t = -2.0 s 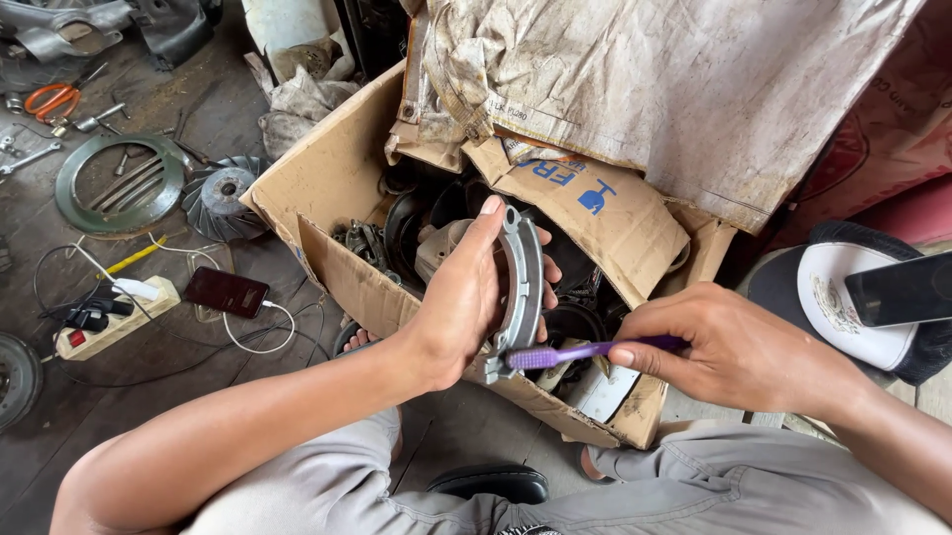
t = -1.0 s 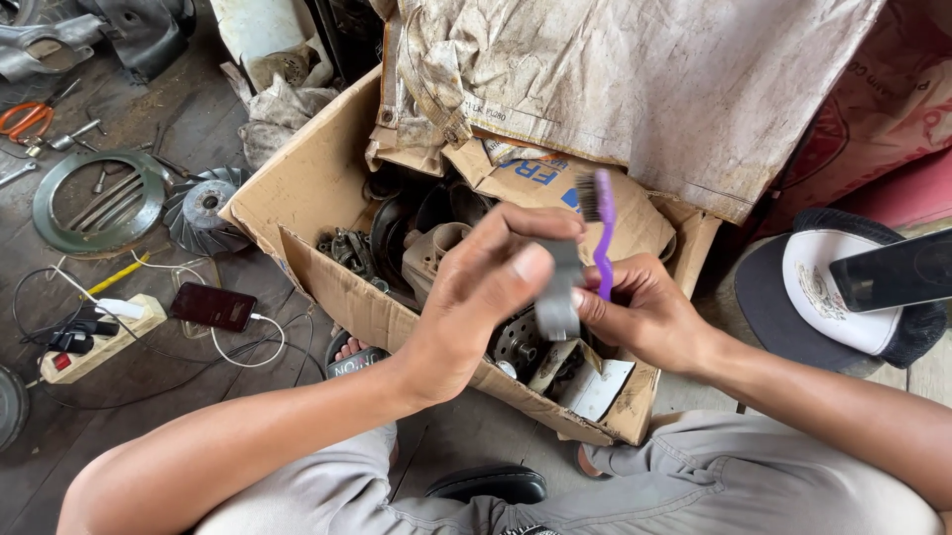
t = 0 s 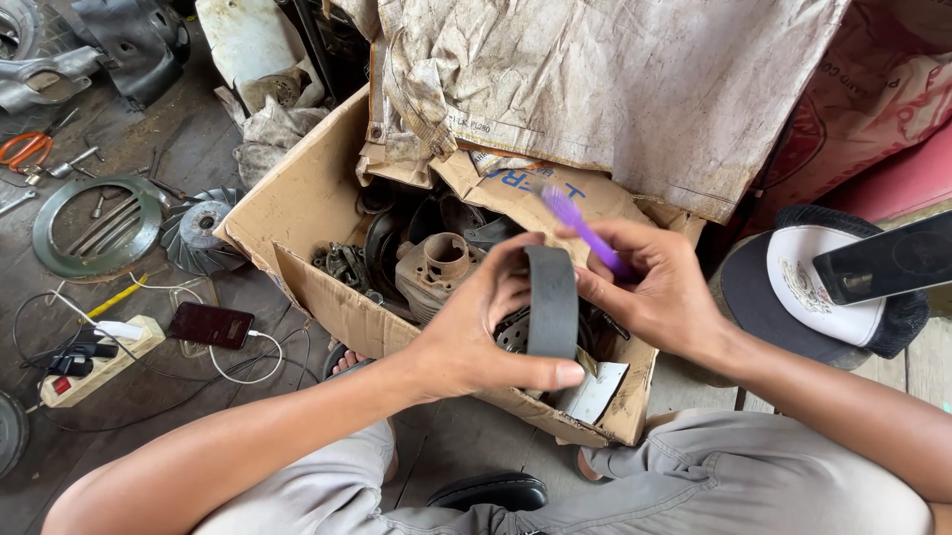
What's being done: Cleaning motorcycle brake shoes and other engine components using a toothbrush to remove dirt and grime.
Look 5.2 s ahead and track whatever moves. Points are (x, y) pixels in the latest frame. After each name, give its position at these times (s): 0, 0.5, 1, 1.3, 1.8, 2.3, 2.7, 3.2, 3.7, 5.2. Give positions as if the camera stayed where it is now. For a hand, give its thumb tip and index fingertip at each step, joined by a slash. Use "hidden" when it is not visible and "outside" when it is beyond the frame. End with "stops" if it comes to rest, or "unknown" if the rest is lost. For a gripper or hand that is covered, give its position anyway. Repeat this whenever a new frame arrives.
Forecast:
gray curved brake shoe: (552, 302) (489, 284) (526, 299) (533, 298) (522, 278) (536, 296) (545, 320) (555, 327) (552, 322) (525, 298)
purple toothbrush: (601, 248) (592, 322) (630, 279) (621, 301) (613, 321) (626, 304) (628, 280) (619, 270) (623, 264) (637, 297)
left hand: (557, 379)/(546, 239) (503, 369)/(487, 211) (535, 384)/(510, 223) (546, 377)/(505, 222) (540, 353)/(484, 222) (547, 373)/(498, 226) (549, 404)/(516, 241) (550, 419)/(524, 248) (544, 412)/(533, 243) (540, 379)/(508, 225)
right hand: (572, 276)/(558, 239) (606, 325)/(598, 337) (650, 280)/(642, 318) (635, 304)/(633, 337) (631, 328)/(636, 338) (647, 309)/(639, 314) (642, 285)/(643, 307) (634, 280)/(633, 289) (640, 274)/(638, 287) (651, 307)/(647, 304)

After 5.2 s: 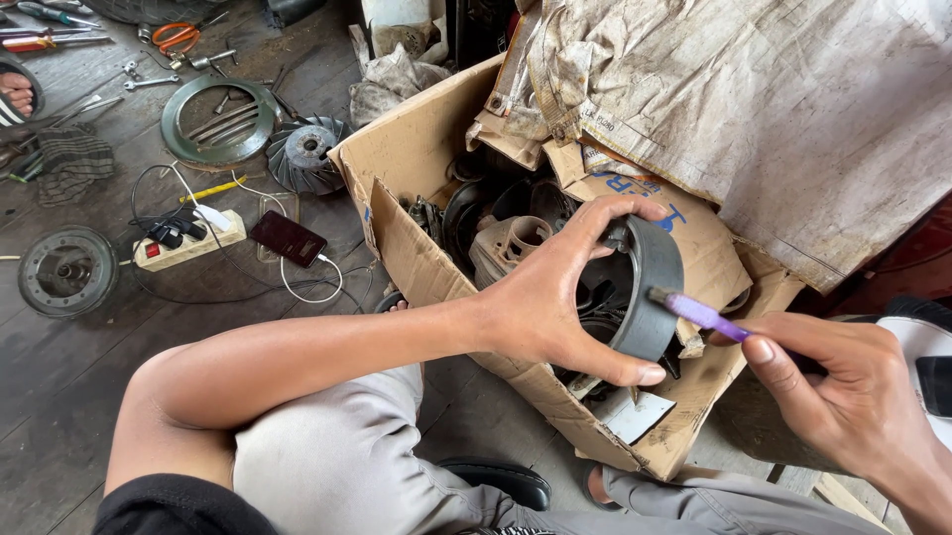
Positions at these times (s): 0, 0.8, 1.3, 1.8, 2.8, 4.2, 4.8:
gray curved brake shoe: (652, 290) (652, 307) (663, 323) (643, 294) (625, 281) (642, 309) (642, 317)
purple toothbrush: (736, 331) (737, 332) (728, 292) (708, 345) (723, 324) (711, 331) (706, 325)
left hand: (640, 372)/(657, 215) (638, 389)/(653, 232) (643, 404)/(659, 241) (635, 364)/(635, 232) (626, 337)/(618, 235) (632, 381)/(629, 245) (632, 390)/(631, 254)
right hand: (752, 345)/(744, 342) (757, 343)/(753, 344) (744, 308)/(740, 308) (725, 358)/(713, 352) (739, 340)/(736, 330) (728, 344)/(722, 336) (723, 343)/(714, 328)

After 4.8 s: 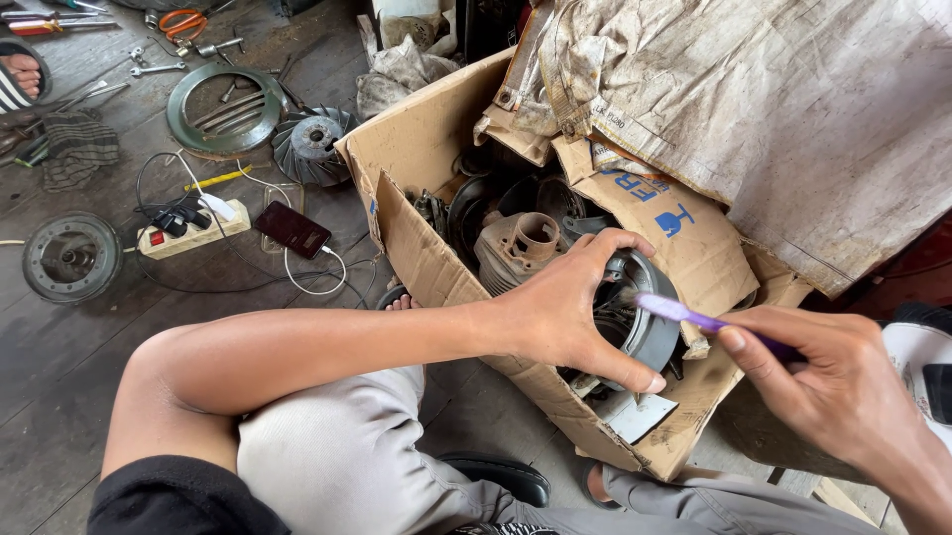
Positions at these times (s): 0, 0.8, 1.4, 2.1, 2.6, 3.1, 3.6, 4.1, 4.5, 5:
gray curved brake shoe: (653, 314) (655, 315) (658, 303) (657, 308) (645, 286) (633, 281) (634, 303) (635, 300) (619, 295) (624, 286)
purple toothbrush: (716, 324) (733, 306) (737, 305) (737, 304) (724, 341) (723, 306) (715, 299) (708, 310) (699, 315) (701, 300)
left hand: (641, 386)/(642, 251) (644, 381)/(643, 247) (650, 370)/(647, 241) (647, 374)/(643, 251) (642, 353)/(634, 235) (655, 298)/(646, 268) (648, 269)/(664, 273) (661, 325)/(665, 313) (644, 292)/(665, 294) (633, 282)/(620, 268)
right hand: (733, 342)/(724, 327) (748, 322)/(745, 317) (752, 320)/(747, 315) (753, 319)/(744, 318) (735, 351)/(723, 343) (741, 325)/(731, 327) (731, 315)/(719, 326) (726, 331)/(715, 323) (720, 333)/(708, 328) (720, 320)/(712, 324)

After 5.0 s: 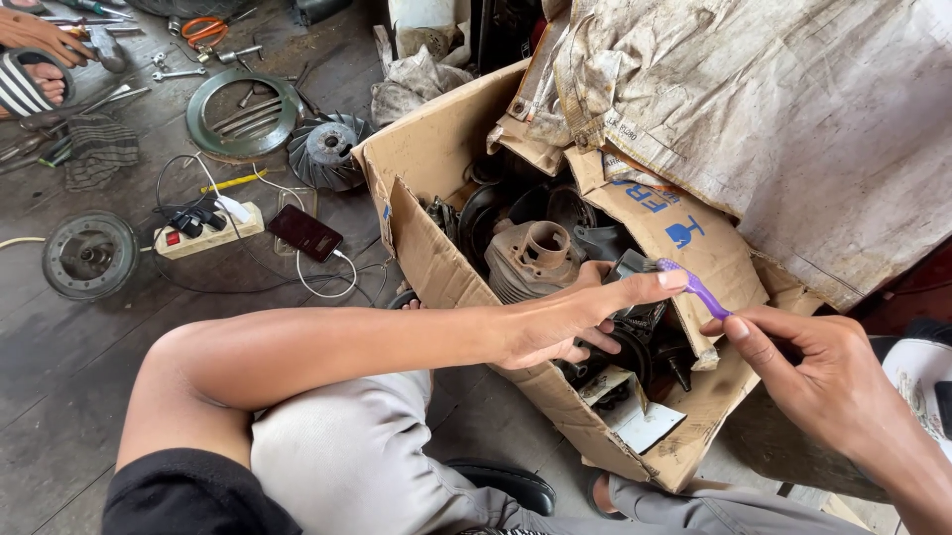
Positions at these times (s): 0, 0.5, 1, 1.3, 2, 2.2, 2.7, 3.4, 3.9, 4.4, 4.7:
gray curved brake shoe: (640, 291) (619, 270) (623, 271) (627, 280) (632, 281) (626, 270) (646, 284) (683, 337) (663, 291) (659, 278) (671, 317)
purple toothbrush: (716, 308) (710, 319) (714, 317) (708, 321) (702, 324) (718, 303) (719, 307) (728, 292) (732, 333) (729, 332) (738, 312)
left hand: (652, 288)/(635, 274) (654, 328)/(601, 257) (653, 332)/(591, 244) (655, 347)/(597, 243) (653, 352)/(605, 246) (648, 331)/(622, 246) (657, 336)/(666, 242) (652, 421)/(675, 233) (654, 367)/(645, 210) (652, 355)/(642, 196) (653, 388)/(663, 216)
right hand: (735, 328)/(726, 332) (723, 337)/(719, 322) (724, 336)/(722, 314) (724, 340)/(722, 323) (717, 340)/(714, 323) (733, 323)/(723, 312) (734, 321)/(710, 340) (744, 311)/(727, 315) (742, 348)/(734, 337) (738, 343)/(720, 346) (749, 325)/(730, 338)

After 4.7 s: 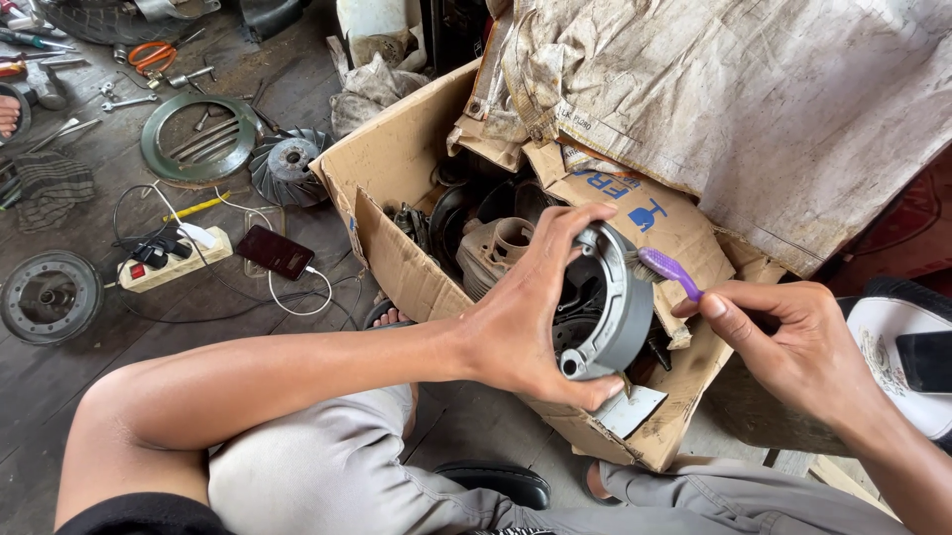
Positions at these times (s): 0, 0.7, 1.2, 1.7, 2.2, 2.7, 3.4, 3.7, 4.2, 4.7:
gray curved brake shoe: (622, 305) (641, 341) (620, 283) (610, 260) (650, 324) (601, 255) (612, 289) (621, 305) (626, 292) (604, 264)
purple toothbrush: (695, 293) (675, 277) (704, 302) (670, 328) (702, 275) (693, 314) (716, 291) (709, 271) (729, 321) (700, 267)
left hand: (611, 377)/(605, 205) (610, 422)/(618, 210) (620, 364)/(591, 178) (613, 338)/(573, 170) (624, 408)/(629, 228) (603, 354)/(577, 194) (592, 404)/(606, 225) (602, 428)/(607, 213) (618, 411)/(612, 193) (600, 314)/(634, 241)
right hand: (705, 305)/(690, 319) (692, 292)/(679, 289) (705, 317)/(694, 303) (679, 342)/(672, 328) (714, 292)/(707, 284) (702, 329)/(698, 318) (720, 308)/(707, 315) (722, 292)/(701, 314) (732, 330)/(704, 326) (701, 285)/(689, 283)

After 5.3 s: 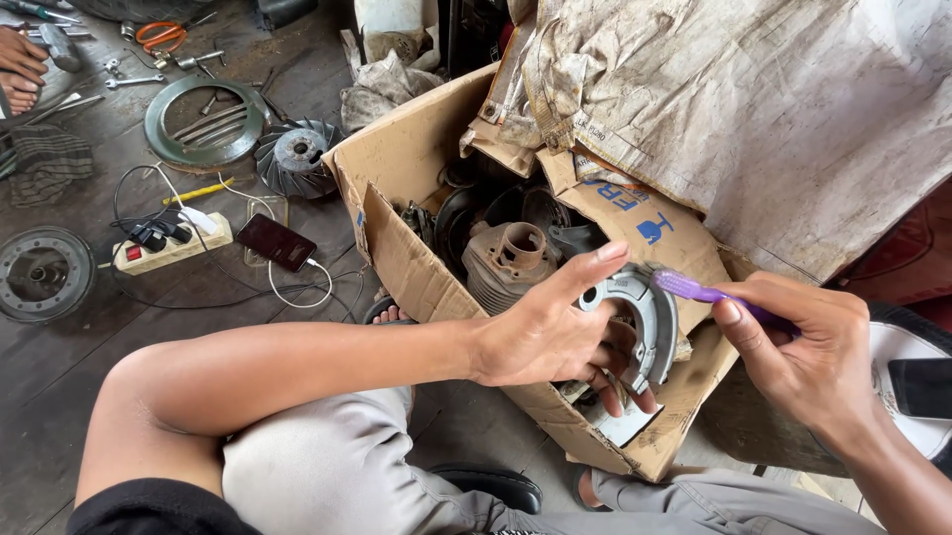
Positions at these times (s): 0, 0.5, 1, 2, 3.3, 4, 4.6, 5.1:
gray curved brake shoe: (649, 312) (613, 248) (589, 236) (591, 230) (588, 276) (589, 276) (593, 286) (595, 275)
purple toothbrush: (718, 297) (706, 311) (682, 295) (695, 290) (681, 315) (683, 317) stops
left hand: (607, 247)/(664, 346) (552, 205)/(638, 265) (601, 276)/(626, 256) (600, 257)/(622, 244) (584, 245)/(620, 239) (586, 245)/(618, 251) (603, 254)/(624, 275) (587, 242)/(627, 236)
right hand: (716, 309)/(713, 300) (711, 324)/(709, 315) (696, 311)/(690, 304) (709, 308)/(713, 297) (701, 332)/(707, 319) (704, 332)/(700, 322) (704, 338)/(705, 328) (702, 332)/(705, 319)

